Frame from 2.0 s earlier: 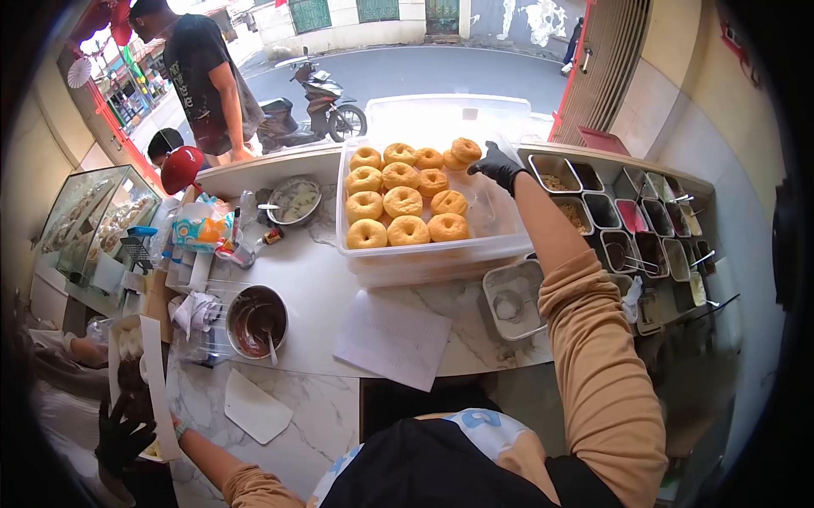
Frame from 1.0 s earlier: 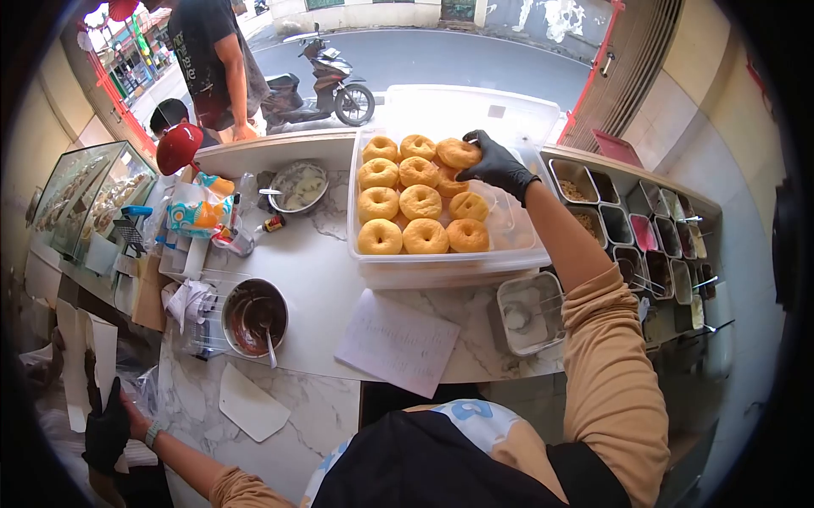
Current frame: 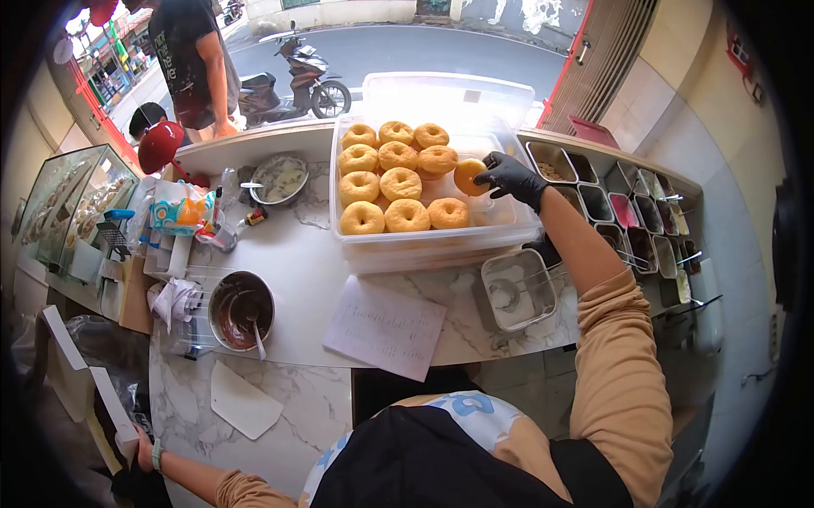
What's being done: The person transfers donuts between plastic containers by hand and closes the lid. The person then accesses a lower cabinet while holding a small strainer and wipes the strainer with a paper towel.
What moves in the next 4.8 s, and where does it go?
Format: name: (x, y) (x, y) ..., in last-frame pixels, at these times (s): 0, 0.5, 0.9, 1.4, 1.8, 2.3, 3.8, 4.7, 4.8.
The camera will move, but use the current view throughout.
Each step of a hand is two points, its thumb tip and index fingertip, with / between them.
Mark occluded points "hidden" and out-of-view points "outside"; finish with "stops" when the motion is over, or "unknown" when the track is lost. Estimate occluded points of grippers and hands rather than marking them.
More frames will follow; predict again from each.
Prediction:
clear plastic donut container: (430, 182) (430, 182) (430, 182) (430, 182) (430, 182) (430, 182) (438, 164) (375, 231) (335, 259)
white cardboard donut box: (92, 396) (103, 389) (125, 397) (148, 403) (149, 397) (186, 425) stops
golden donut: (436, 159) (436, 159) (440, 184) (438, 162) stops
golden donut: (471, 177) (477, 190) (478, 196) (478, 196) (454, 189) (364, 344) stops
left hand: (131, 467)/(121, 445) (140, 416)/(152, 424) (183, 429)/(188, 442) (172, 456)/(175, 464) (150, 470)/(150, 472) (172, 391)/(161, 373) (330, 135)/(328, 150) (268, 348)/(264, 305) (248, 404)/(238, 357)
right hand: (476, 180)/(478, 173) (474, 196)/(465, 157) (439, 187)/(442, 168) (456, 152)/(457, 153) (462, 177)/(458, 180) (467, 173)/(461, 182) (563, 142)/(549, 145) (548, 169)/(539, 178) (533, 152)/(529, 160)

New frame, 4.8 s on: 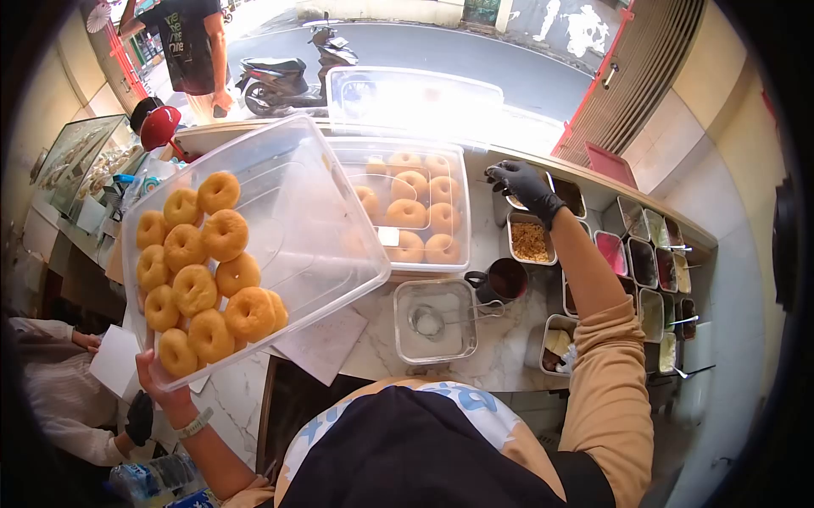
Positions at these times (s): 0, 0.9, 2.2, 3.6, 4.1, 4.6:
clear plastic donut container: (254, 251) (214, 313) (249, 315) (254, 305) (251, 297) (268, 290)
clear plastic lid with white sticker: (397, 201) (351, 143) (391, 110) stops
stacked pair of golden donuts: hidden (352, 204) (352, 204) (352, 204) (344, 183) (271, 217)
left hand: (147, 349)/(156, 314) (155, 435)/(155, 404) (182, 419)/(178, 386) (180, 403)/(181, 366) (179, 390)/(182, 357) (191, 381)/(196, 348)
right hand: (487, 169)/(485, 178) (505, 70)/(510, 67) (448, 104)/(457, 99) (339, 165)/(332, 155) (349, 203)/(331, 181) (273, 236)/(277, 202)

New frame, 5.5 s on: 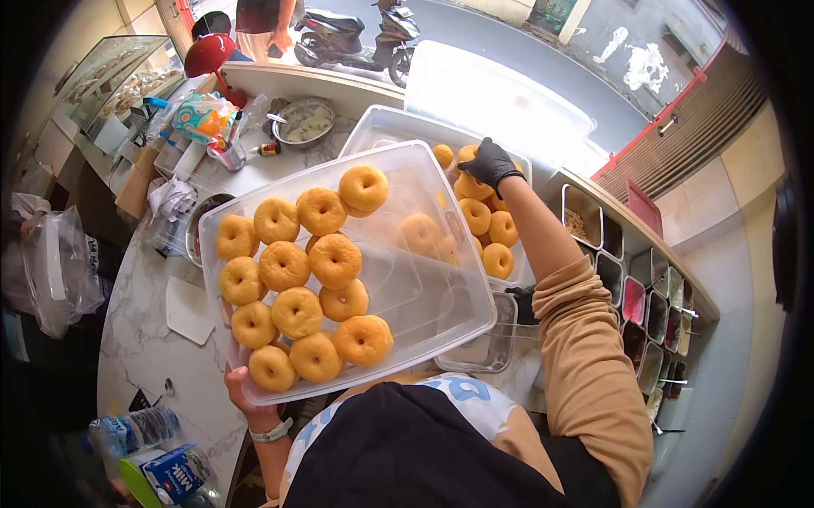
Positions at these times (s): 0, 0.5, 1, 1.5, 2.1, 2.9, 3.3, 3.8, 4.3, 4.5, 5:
stacked pair of golden donuts: (469, 155) (458, 148) (397, 221) (409, 185) stops
stacked pair of golden donuts: (473, 185) (473, 185) (473, 185) (473, 185) (470, 189) (376, 233) stops
stacked pair of golden donuts: (473, 216) (473, 216) (473, 216) (473, 216) (473, 216) (473, 216) (471, 220) (480, 165) (416, 245) (417, 225) (417, 225)
right hand: (461, 165)/(483, 147) (449, 161)/(464, 136) (405, 241)/(403, 192) (400, 249)/(409, 235) (485, 203)/(452, 181) (383, 260)/(394, 210) (484, 238)/(453, 203) (482, 200)/(468, 157) (431, 250)/(429, 221) (444, 287)/(442, 265) (458, 248)/(449, 238)

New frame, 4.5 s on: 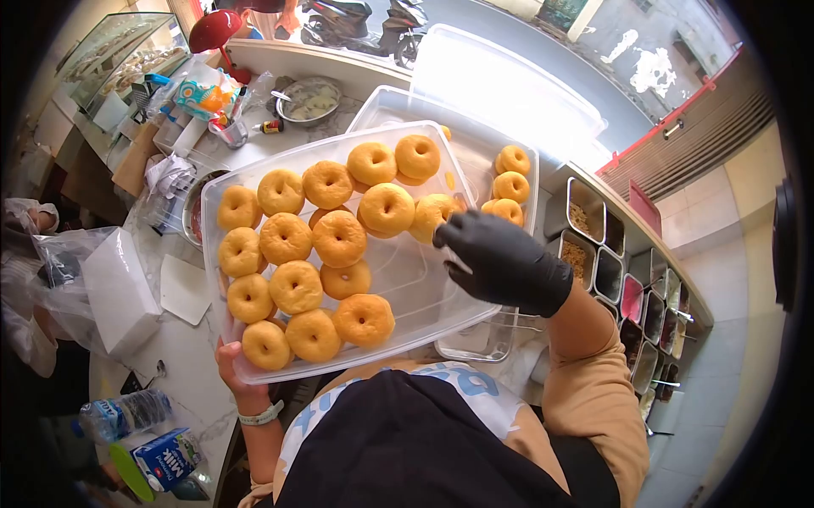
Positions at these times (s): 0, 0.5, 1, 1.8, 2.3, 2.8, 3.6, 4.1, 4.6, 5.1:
clear plastic donut container: (350, 250) (354, 250) (331, 248) (338, 249) stops
stacked pair of golden donuts: hidden hidden (464, 232) (381, 250) (379, 241) stops
stacked pair of golden donuts: (500, 248) (500, 248) (500, 248) (500, 248) (500, 248) (500, 248) (500, 248) (500, 248) (493, 253) (500, 231)
left hand: (233, 346)/(240, 300) (233, 348)/(238, 300) (221, 353)/(223, 309) (233, 351)/(231, 309) stops
right hand: (453, 266)/(452, 243) (469, 226)/(460, 216) (473, 243)/(446, 213) (390, 277)/(389, 218) (431, 260)/(419, 255) (437, 234)/(416, 199) (429, 252)/(429, 201) (500, 209)/(493, 180) (506, 258)/(474, 245) (516, 245)/(495, 210)

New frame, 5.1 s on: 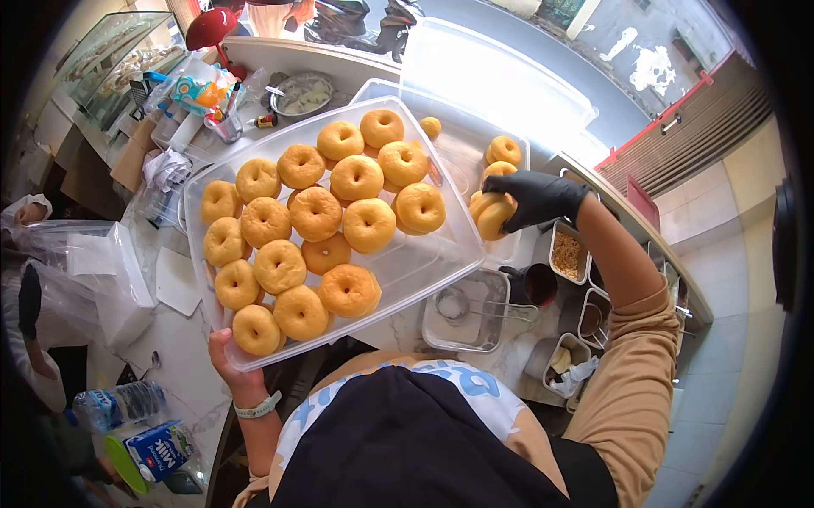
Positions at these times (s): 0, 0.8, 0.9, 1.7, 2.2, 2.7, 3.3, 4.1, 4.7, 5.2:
stacked pair of golden donuts: (492, 216) (403, 261) (398, 265) stops
stacked pair of golden donuts: (494, 202) (494, 202) (494, 202) (477, 217) (442, 232) (434, 243) (425, 243) (448, 244) stops
golden donut: (500, 173) (500, 173) (500, 173) (500, 173) (500, 173) (500, 173) (500, 173) (492, 179) (434, 157) (317, 250)
right hand: (508, 229)/(487, 195) (419, 256)/(428, 251) (426, 250)/(431, 247) (483, 229)/(462, 204) (456, 252)/(429, 218) (449, 255)/(426, 232) (434, 257)/(421, 230) (501, 201)/(499, 171) (436, 193)/(422, 143) (329, 267)/(300, 241)

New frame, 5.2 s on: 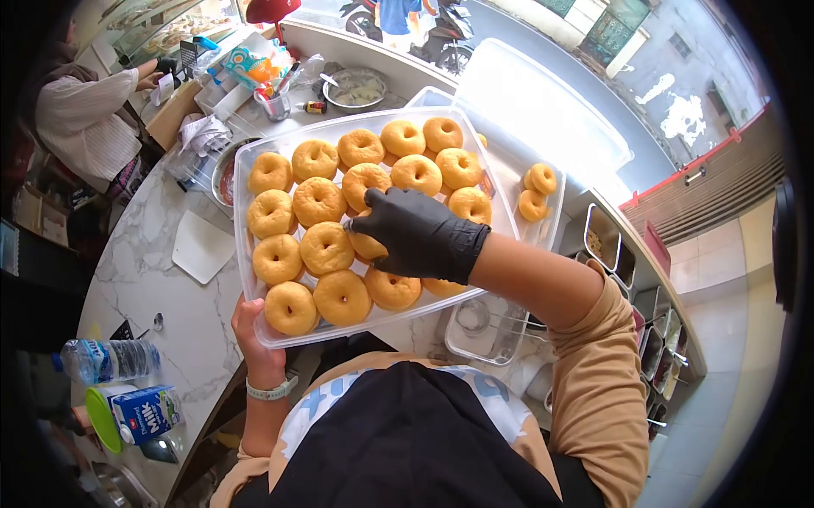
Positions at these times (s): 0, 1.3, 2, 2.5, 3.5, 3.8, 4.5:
clear plastic donut container: (376, 225) (385, 222) (374, 224) (358, 227) (390, 232) (392, 227) (255, 233)
clear plastic donut container: (490, 178) (490, 178) (490, 178) (490, 178) (490, 178) (490, 178) (651, 198)
clear plastic lid with white sticker: (542, 114) (560, 101) (401, 233) (377, 218) (386, 224) (386, 220) (248, 224)
golden donut: (366, 239) (383, 234) (383, 234) (383, 234) (383, 234) (383, 234) hidden
left hand: (255, 300)/(261, 276) (252, 295)/(260, 270) (243, 284)/(271, 259) (241, 289)/(264, 260) (256, 275)/(274, 256) (256, 275)/(282, 254) (140, 307)/(160, 278)
right hand: (382, 256)/(357, 225) (627, 85)/(630, 78) (473, 88)/(459, 88) (388, 111)/(383, 112) (436, 103)/(438, 101) (570, 205)/(581, 222) (664, 247)/(657, 242)

